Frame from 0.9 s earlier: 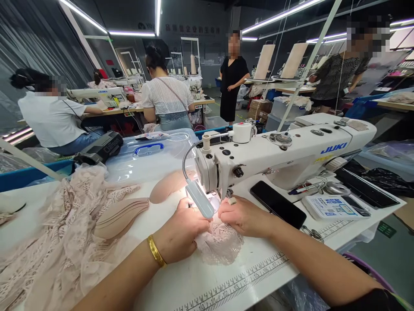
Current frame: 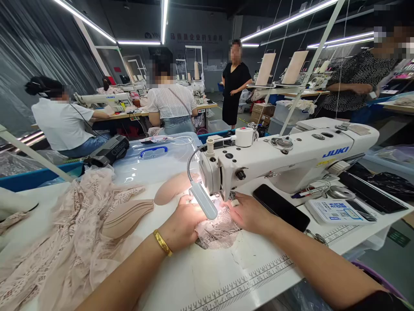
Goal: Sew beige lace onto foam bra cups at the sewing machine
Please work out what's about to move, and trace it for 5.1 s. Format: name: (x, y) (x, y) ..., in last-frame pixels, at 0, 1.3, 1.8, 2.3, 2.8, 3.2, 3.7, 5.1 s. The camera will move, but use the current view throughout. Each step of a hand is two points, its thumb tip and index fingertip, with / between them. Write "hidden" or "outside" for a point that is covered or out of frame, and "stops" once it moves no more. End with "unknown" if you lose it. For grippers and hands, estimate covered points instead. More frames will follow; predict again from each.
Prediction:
foam bra cup with beige lace: (217, 226) (216, 223) (212, 226) (213, 224) (212, 223) (211, 222) (210, 220) (211, 219)
left hand: (195, 228)/(204, 229) (205, 258)/(210, 232) (201, 229)/(212, 234) (201, 228)/(209, 229) (197, 223)/(209, 226) (197, 222)/(207, 227) (196, 223)/(206, 225) (204, 229)/(212, 223)
right hand: (232, 209)/(224, 211) (231, 210)/(221, 214) (222, 215)/(219, 222) (222, 213)/(220, 213) (221, 213)/(220, 213) (221, 214)/(220, 212) (228, 205)/(226, 208) (227, 212)/(223, 214)

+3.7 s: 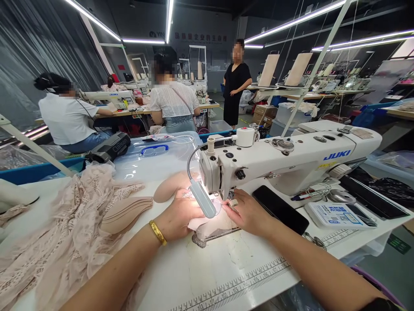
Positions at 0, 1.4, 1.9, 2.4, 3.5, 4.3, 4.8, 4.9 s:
foam bra cup with beige lace: (208, 219) (209, 218) (205, 211) (202, 215) (190, 199) (186, 215) stops
left hand: (194, 222)/(204, 224) (202, 227)/(210, 222) (208, 236)/(208, 236) unknown
right hand: (226, 205)/(225, 208) (226, 211)/(221, 213) (223, 225)/(228, 233) (222, 216)/(225, 222) (218, 216)/(218, 222) (223, 217)/(224, 225) (219, 223)/(219, 230) (213, 232)/(210, 236)

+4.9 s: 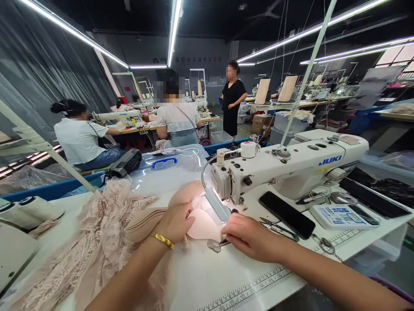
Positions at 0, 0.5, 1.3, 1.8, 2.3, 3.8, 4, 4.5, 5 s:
foam bra cup with beige lace: (203, 222) (225, 271) (224, 262) (222, 259) (218, 263) (219, 269) (219, 270) (220, 269) (222, 265)
metal thread snips: (280, 230) (280, 230) (263, 242) (248, 253) (230, 238) (227, 241) (228, 242) (242, 244) (243, 241)
left hand: (192, 216)/(191, 217) (223, 250)/(218, 248) (222, 238)/(217, 245) (221, 234)/(219, 238) (220, 232)/(218, 237) (224, 240)/(221, 246) (225, 242)/(221, 246) (226, 242)/(224, 246) (225, 241)/(223, 242)
right hand: (229, 235)/(226, 239) (223, 244)/(225, 251) (256, 224)/(253, 222) (241, 246)/(238, 240) (228, 239)/(232, 247) (227, 244)/(230, 254) (227, 244)/(229, 252) (228, 245)/(233, 244) (230, 242)/(235, 244)

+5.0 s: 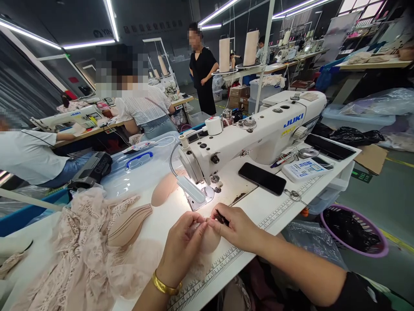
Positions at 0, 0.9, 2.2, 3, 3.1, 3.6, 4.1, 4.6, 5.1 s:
foam bra cup with beige lace: (204, 244) (202, 245) (206, 229) (204, 248) (204, 249) (204, 246) (202, 247) (202, 233) (198, 232)
metal thread snips: (221, 219) (212, 219) (224, 211) (249, 200) stops
left hand: (205, 223)/(205, 224) (204, 221)/(204, 225) (207, 227)/(200, 213) (200, 221)/(200, 223) (199, 221)/(199, 223) (198, 220)/(197, 222) (197, 220)/(196, 223) (191, 229)/(206, 218) (203, 226)/(205, 218)
right hand: (210, 222)/(216, 222) (210, 221)/(210, 223) (212, 213)/(221, 220) (213, 208)/(216, 219) (216, 205)/(220, 216) (219, 216)/(218, 221) (220, 216)/(219, 219) (213, 217)/(215, 226) (221, 233)/(223, 233)

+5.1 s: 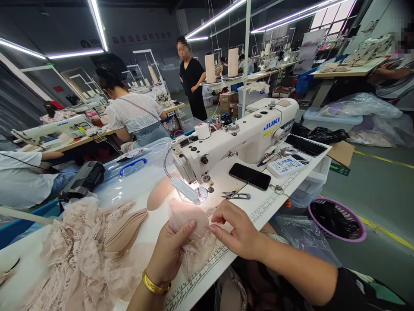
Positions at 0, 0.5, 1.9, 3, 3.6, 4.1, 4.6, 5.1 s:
foam bra cup with beige lace: (193, 226) (189, 224) (199, 243) (192, 240) (189, 233) (198, 241) (197, 239) (196, 236)
left hand: (196, 221)/(199, 215) (199, 222)/(195, 214) (201, 226)/(203, 222) (184, 217)/(182, 222) (198, 228)/(194, 227) (202, 248)/(209, 244) (193, 237)/(205, 233) (204, 231)/(203, 227)
right hand: (213, 225)/(215, 225) (213, 214)/(217, 218) (217, 230)/(218, 234) (197, 240)/(205, 236) (215, 234)/(221, 234) (214, 228)/(216, 234) (222, 264)/(233, 259) (210, 231)/(202, 216)

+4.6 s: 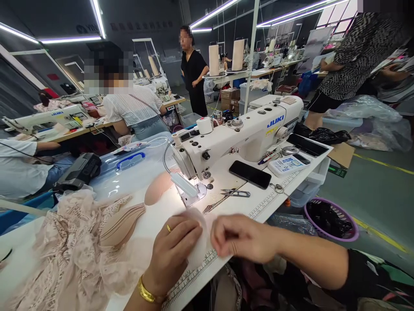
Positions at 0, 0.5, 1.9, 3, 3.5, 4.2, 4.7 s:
foam bra cup with beige lace: (195, 235) (195, 233) (199, 238) (202, 248) (202, 248) (197, 240) (198, 234)
left hand: (192, 233)/(205, 230) (204, 227)/(202, 223) (202, 221)/(207, 220) (203, 221)/(203, 232) (194, 218)/(193, 226) (185, 214)/(187, 220) (193, 233)/(206, 232)
right hand: (222, 263)/(233, 257) (209, 228)/(202, 212) (207, 227)/(209, 217) (210, 229)/(216, 237) (212, 232)/(216, 235) (199, 237)/(208, 231) (221, 225)/(219, 225)

